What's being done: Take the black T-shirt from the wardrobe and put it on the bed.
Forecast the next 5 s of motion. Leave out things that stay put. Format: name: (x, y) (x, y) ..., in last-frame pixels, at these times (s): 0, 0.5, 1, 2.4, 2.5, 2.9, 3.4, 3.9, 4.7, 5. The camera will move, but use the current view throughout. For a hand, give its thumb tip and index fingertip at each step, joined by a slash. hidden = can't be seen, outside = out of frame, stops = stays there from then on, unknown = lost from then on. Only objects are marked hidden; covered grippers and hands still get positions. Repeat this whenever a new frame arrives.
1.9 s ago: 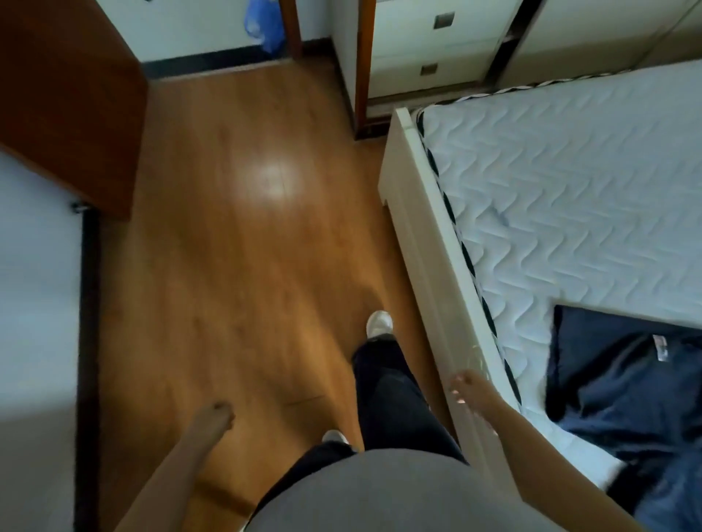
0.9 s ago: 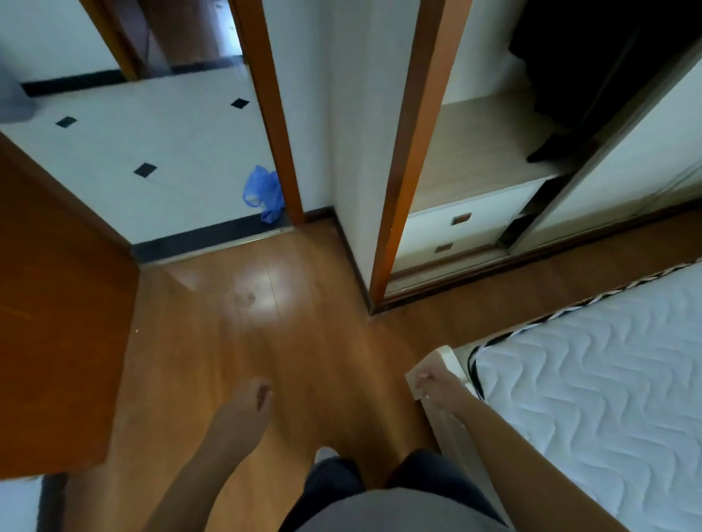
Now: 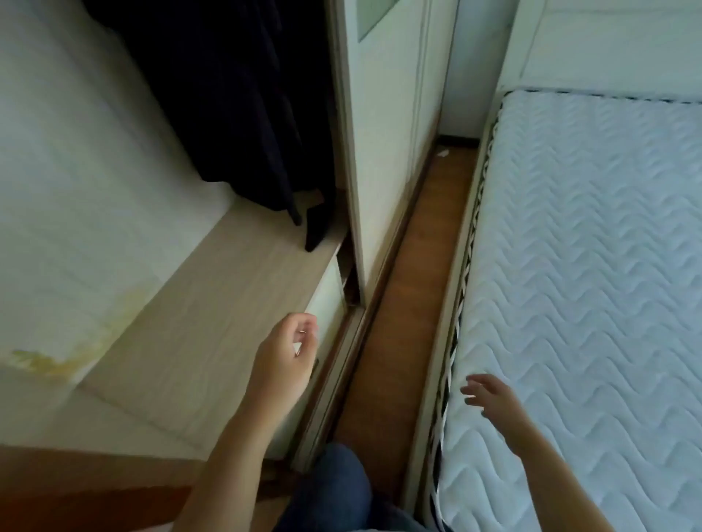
black T-shirt on purple hanger: (214, 88) (214, 88) (214, 88) outside outside (247, 65) (357, 155) (507, 245) (488, 396) (487, 406)
left hand: (313, 326)/(319, 318) (307, 221)/(311, 218) (195, 125)/(199, 115) outside outside outside outside (511, 102)/(507, 105) (514, 289)/(507, 285) (557, 322)/(546, 319)
right hand: (474, 388)/(466, 384) (458, 281)/(456, 281) (310, 111)/(300, 99) outside outside outside outside outside (588, 497)/(582, 510) outside

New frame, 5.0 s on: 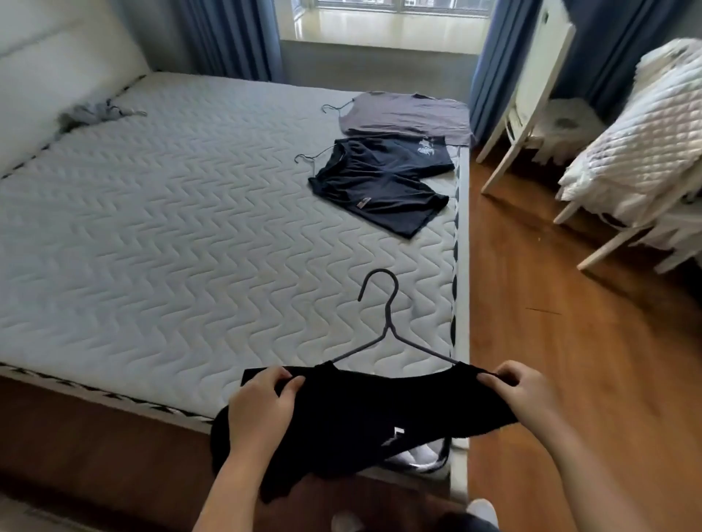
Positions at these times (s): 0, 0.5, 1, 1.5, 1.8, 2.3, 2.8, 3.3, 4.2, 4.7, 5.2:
black T-shirt on purple hanger: (351, 422) (566, 416) outside (660, 247) (559, 197) (530, 201) (530, 245) (449, 238) (352, 253) (324, 262) (328, 267)
left hand: (299, 370)/(293, 378) (529, 344)/(524, 351) outside (578, 200)/(588, 199) (512, 168)/(516, 170) (530, 181)/(533, 185) (572, 226)/(569, 232) (417, 219)/(416, 226) (295, 247)/(296, 251) (270, 259)/(274, 256) (273, 258)/(269, 256)
right hand: (478, 376)/(489, 387) outside outside outside (626, 151)/(638, 152) (571, 123)/(581, 118) (530, 148)/(537, 142) (436, 145)/(444, 139) (328, 177)/(332, 176) (306, 195)/(312, 197) (308, 200)/(310, 195)

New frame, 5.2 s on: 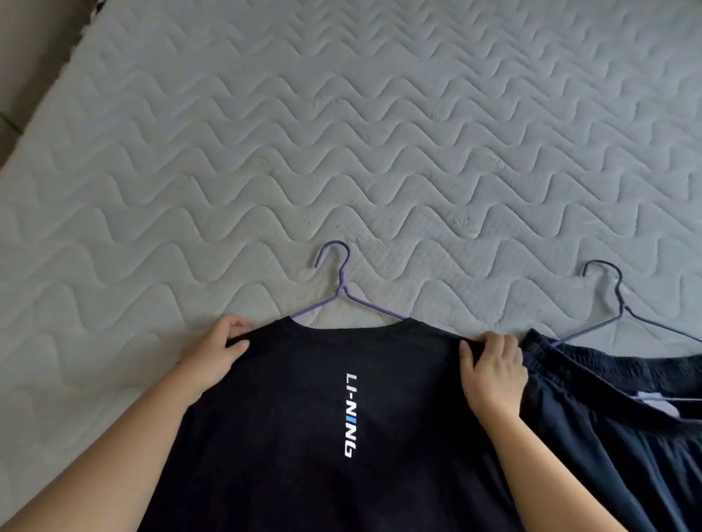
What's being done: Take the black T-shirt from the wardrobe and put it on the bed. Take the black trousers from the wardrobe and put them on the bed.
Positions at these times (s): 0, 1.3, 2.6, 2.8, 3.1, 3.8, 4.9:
black T-shirt on purple hanger: (340, 439) outside outside stops

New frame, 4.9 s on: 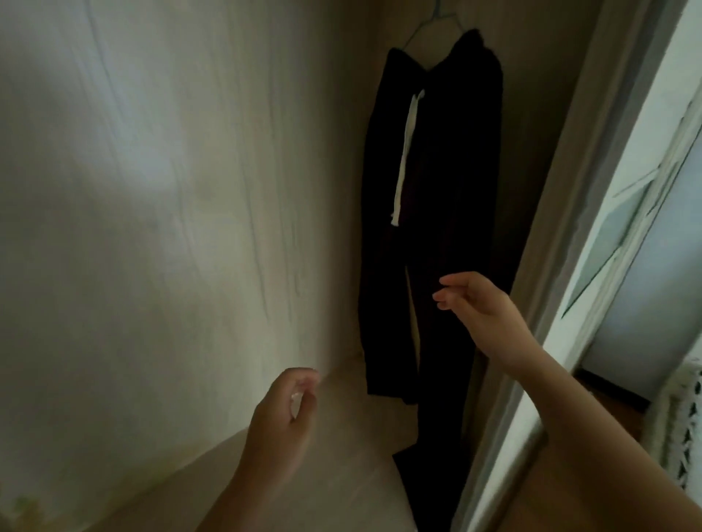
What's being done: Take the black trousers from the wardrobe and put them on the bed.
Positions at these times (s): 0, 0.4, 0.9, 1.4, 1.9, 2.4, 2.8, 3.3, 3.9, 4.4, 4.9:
black drawstring trousers on blue hanger: (428, 230) (428, 230) (433, 202) (428, 185) (404, 171) (387, 262) (367, 332) (355, 502) outside hidden hidden
left hand: (318, 386)/(326, 381) (317, 219)/(329, 211) (322, 162)/(333, 145) (290, 170)/(304, 150) (307, 130)/(315, 123) (268, 157)/(256, 127) (264, 204)/(253, 210) (318, 366)/(294, 372) outside unknown
right hand: (446, 291)/(435, 277) (447, 122)/(445, 96) (463, 39)/(477, 23) (456, 29)/(451, 53) outside/(446, 26) (430, 116)/(446, 145) (437, 206)/(454, 238) (465, 465)/(469, 499) outside unknown

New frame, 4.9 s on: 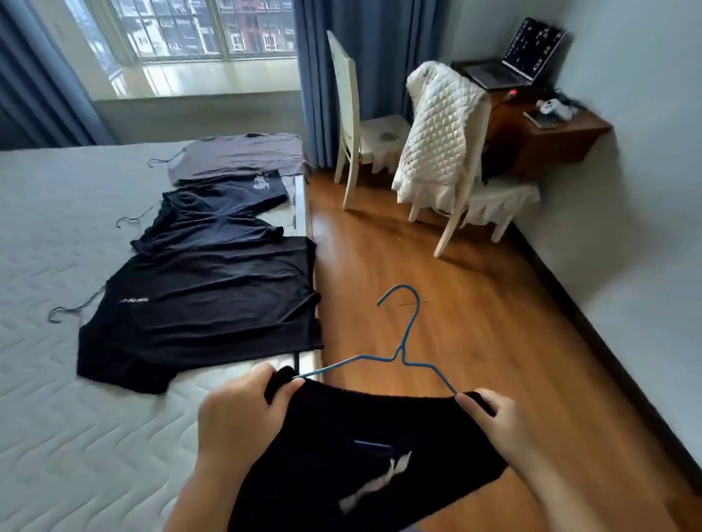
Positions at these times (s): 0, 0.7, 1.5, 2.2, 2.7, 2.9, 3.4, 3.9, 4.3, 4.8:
black drawstring trousers on blue hanger: (356, 455) (313, 530) (459, 414) (363, 390) (229, 385) (185, 372) (132, 369) (149, 411) (153, 425) (165, 440)
left hand: (300, 379)/(269, 405) (194, 489)/(175, 516) (425, 349)/(425, 377) (304, 418)/(288, 468) (33, 405)/(18, 479) outside outside outside outside (7, 498)/(13, 518)
right hand: (454, 389)/(474, 419) (363, 431)/(392, 451) (537, 296)/(559, 312) (350, 265)/(375, 256) (153, 231)/(186, 235) (82, 212)/(116, 217) (3, 232)/outside (72, 300)/(62, 304) (70, 341)/(67, 344) (95, 369)/(103, 362)

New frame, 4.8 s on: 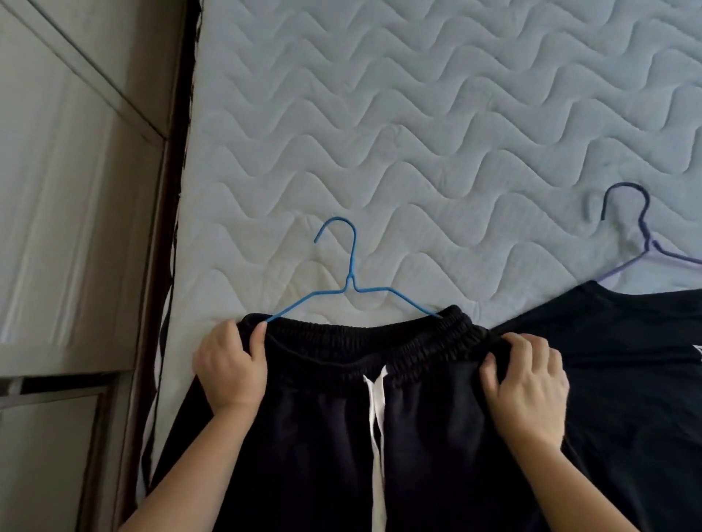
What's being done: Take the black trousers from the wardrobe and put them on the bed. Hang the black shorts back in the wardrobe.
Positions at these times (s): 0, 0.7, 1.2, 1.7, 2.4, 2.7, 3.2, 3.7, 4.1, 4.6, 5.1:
black drawstring trousers on blue hanger: (373, 433) outside stops
left hand: (261, 320)/(243, 336) outside outside unknown
right hand: (488, 354)/(504, 341) (508, 494)/(528, 427) outside unknown

